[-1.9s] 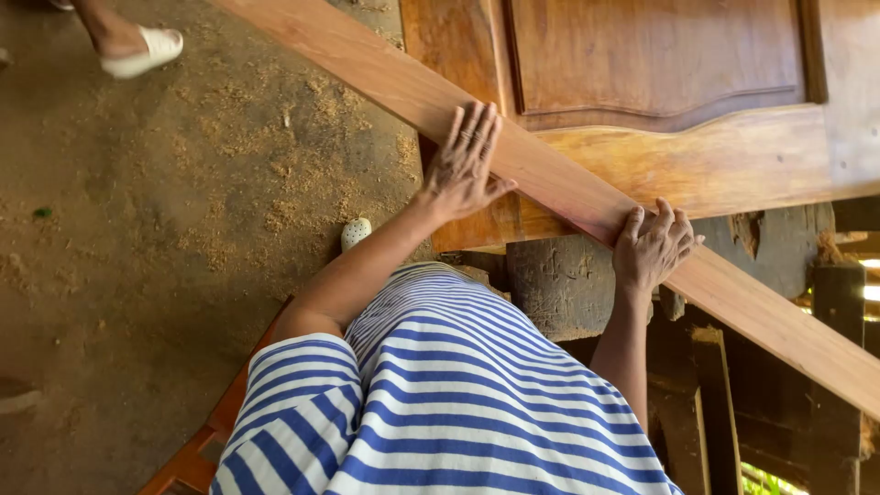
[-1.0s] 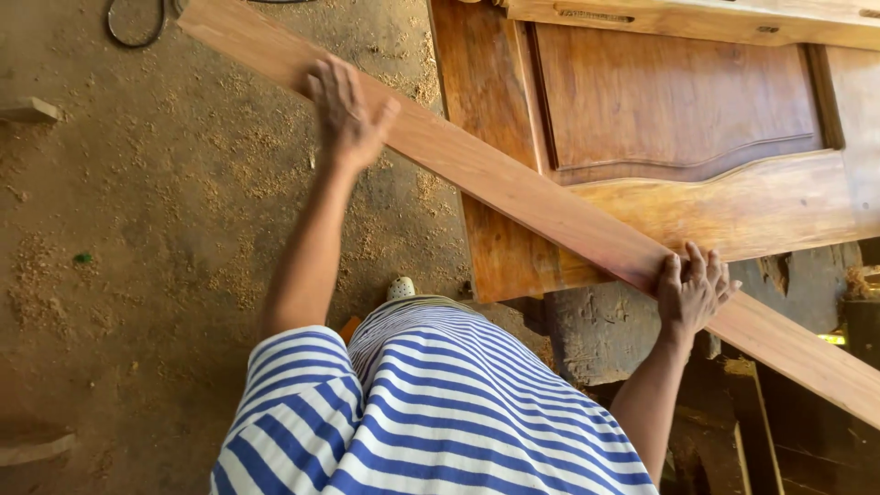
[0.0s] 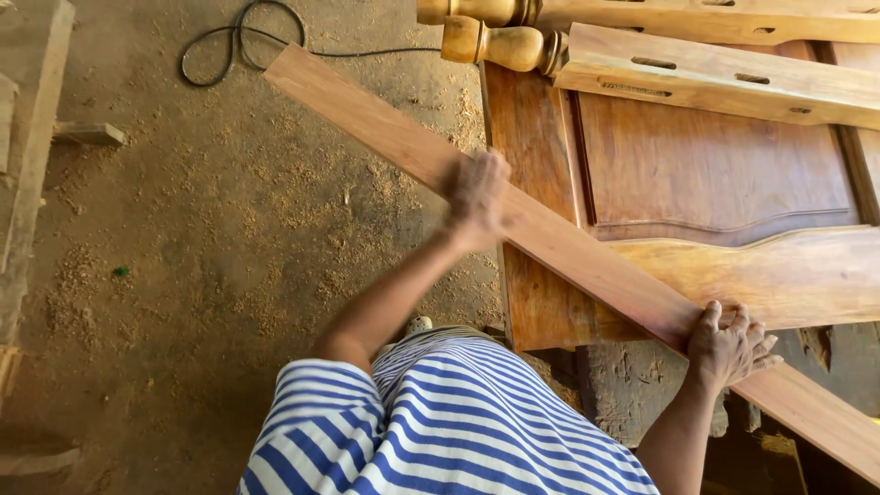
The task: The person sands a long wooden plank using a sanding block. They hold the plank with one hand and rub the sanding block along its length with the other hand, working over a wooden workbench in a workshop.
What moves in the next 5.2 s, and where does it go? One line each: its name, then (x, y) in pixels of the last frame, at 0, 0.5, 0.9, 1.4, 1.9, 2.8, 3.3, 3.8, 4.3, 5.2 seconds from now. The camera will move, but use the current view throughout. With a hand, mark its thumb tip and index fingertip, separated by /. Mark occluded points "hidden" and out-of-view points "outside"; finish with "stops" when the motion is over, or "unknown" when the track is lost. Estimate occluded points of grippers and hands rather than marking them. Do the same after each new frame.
long wooden plank: (598, 269) (598, 273) (600, 275) (600, 276) (601, 275) (606, 276) (594, 273) (599, 271) (598, 272) (613, 309)
small sanding block: (473, 179) (483, 193) (442, 158) (491, 190) (505, 196) (532, 223) (366, 136) (513, 242) (375, 133) (473, 218)
left hand: (530, 216)/(504, 158) (529, 225)/(515, 187) (501, 186)/(460, 134) (534, 219)/(523, 174) (557, 232)/(534, 181) (581, 264)/(559, 209) (411, 135)/(376, 105) (548, 281)/(539, 226) (423, 131)/(379, 104) (515, 236)/(496, 195)
right hand: (717, 302)/(744, 305) (718, 307)/(748, 309) (724, 308)/(754, 311) (721, 310)/(750, 313) (718, 308)/(747, 311) (720, 308)/(747, 311) (725, 311)/(748, 312) (729, 309)/(748, 311) (731, 312)/(752, 313) (723, 332)/(748, 335)

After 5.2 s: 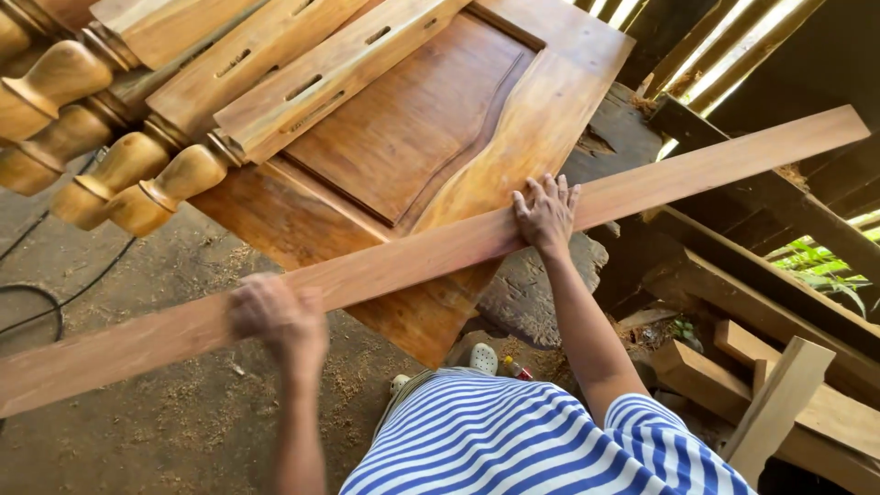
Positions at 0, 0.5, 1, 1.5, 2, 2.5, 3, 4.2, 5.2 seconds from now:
long wooden plank: (447, 249) (441, 250) (438, 244) (428, 244) (422, 236) (424, 234) (432, 233) (442, 244) (454, 242)
small sanding block: (261, 307) (314, 293) (273, 292) (194, 301) (343, 271) (115, 319) (366, 271) (193, 304) (404, 259)
left hand: (307, 285)/(264, 270) (360, 288)/(330, 260) (336, 283)/(284, 257) (243, 277)/(189, 265) (402, 278)/(352, 243) (174, 284)/(118, 281) (416, 286)/(380, 245) (247, 273)/(186, 270) (462, 268)/(412, 235)
right hand: (515, 194)/(532, 179) (517, 194)/(532, 178) (511, 192)/(529, 178) (519, 189)/(533, 177) (511, 184)/(525, 173) (516, 181)/(531, 169) (517, 182)/(531, 169) (397, 288)/(391, 245) (580, 164)/(585, 145)

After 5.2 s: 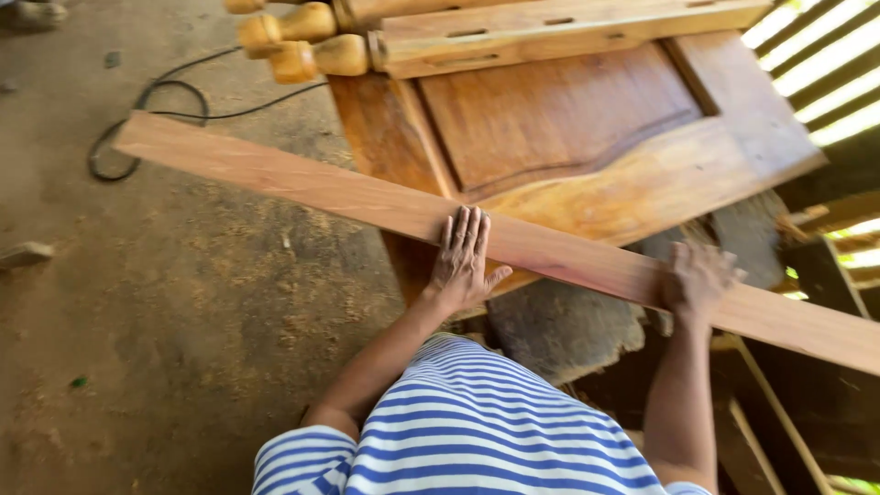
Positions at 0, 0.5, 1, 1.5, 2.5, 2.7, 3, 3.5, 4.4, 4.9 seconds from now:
long wooden plank: (516, 243) (503, 239) (512, 229) (519, 235) (513, 232) (509, 231) (521, 234) (524, 225) (526, 231) (510, 224)
small sanding block: (463, 232) (322, 196) (456, 232) (473, 224) (481, 231) (350, 178) (397, 194) (344, 192) (393, 206) (448, 203)
left hand: (509, 270)/(483, 216) (371, 188)/(327, 165) (510, 252)/(473, 205) (530, 244)/(484, 197) (530, 262)/(503, 212) (398, 174)/(362, 150) (455, 199)/(405, 163) (392, 187)/(352, 160) (437, 202)/(385, 185) (495, 217)/(472, 180)
right hand: (684, 245)/(700, 230) (655, 244)/(660, 246) (654, 238)/(658, 240) (660, 241)/(664, 243) (665, 245)/(671, 248) (667, 245)/(672, 248) (667, 240)/(673, 244) (678, 228)/(673, 230) (674, 232)/(674, 237) (669, 236)/(671, 240)

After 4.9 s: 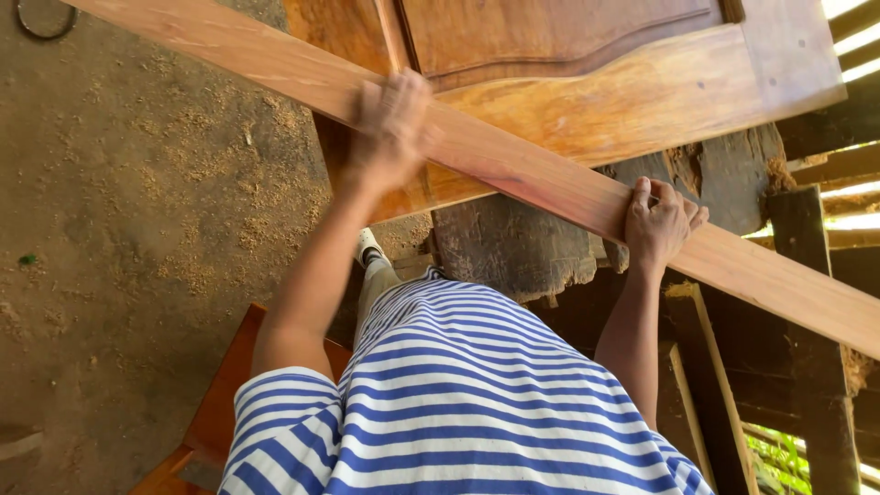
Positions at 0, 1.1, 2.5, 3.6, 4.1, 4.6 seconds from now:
long wooden plank: (474, 147) (473, 138) (472, 160) (490, 183) stops
small sanding block: (390, 106) (328, 70) outside (327, 91) (106, 28) (222, 54)
left hand: (442, 128)/(423, 82) (392, 82)/(340, 40) outside (361, 135)/(345, 76) (160, 17)/outside (267, 63)/(250, 32)
right hand: (643, 179)/(648, 185) (643, 179)/(649, 193) (701, 200)/(711, 238) (703, 223)/(712, 256) (712, 218)/(720, 249) (706, 221)/(714, 254)

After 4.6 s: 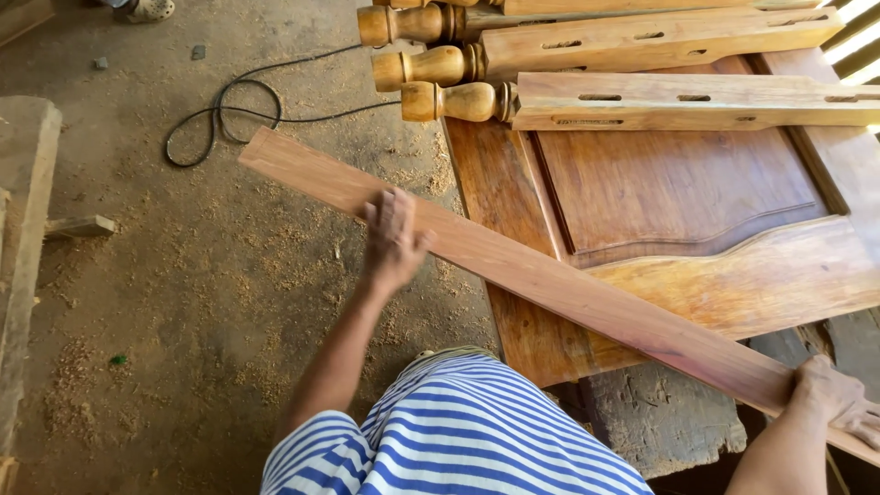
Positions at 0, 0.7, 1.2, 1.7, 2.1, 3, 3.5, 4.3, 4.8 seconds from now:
small sanding block: (388, 214) (456, 254) (379, 215) (362, 201) (487, 273) (482, 275) (357, 207) (304, 199) (452, 259)
left hand: (430, 224)/(409, 194) (494, 283)/(475, 234) (430, 222)/(391, 189) (407, 213)/(384, 183) (515, 311)/(499, 254) (516, 310)/(493, 255) (402, 218)/(379, 187) (346, 198)/(317, 172) (495, 289)/(474, 241)
right hand: (827, 358)/(840, 391) (829, 362)/(841, 399) (827, 363)/(851, 399) (824, 360)/(836, 392) (831, 364)/(854, 403) (835, 366)/(857, 405) (826, 363)/(837, 394) (825, 359)/(840, 390) (829, 363)/(845, 394)

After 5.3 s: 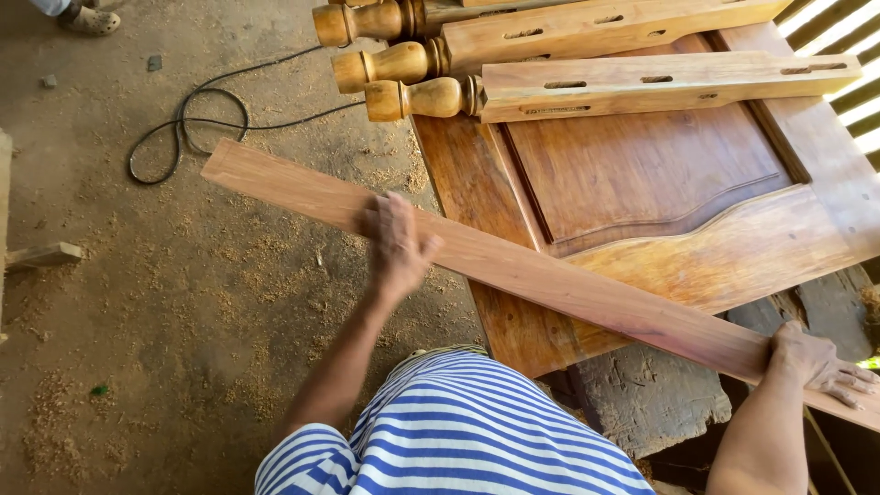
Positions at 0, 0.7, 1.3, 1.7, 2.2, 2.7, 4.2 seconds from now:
small sanding block: (385, 220) (322, 199) (418, 235) (407, 230) (439, 234) (404, 228) (331, 208)
left hand: (435, 232)/(403, 195) (366, 197)/(331, 170) (450, 244)/(444, 222) (453, 243)/(419, 205) (480, 263)/(460, 209) (458, 248)/(426, 204) (376, 208)/(339, 179)

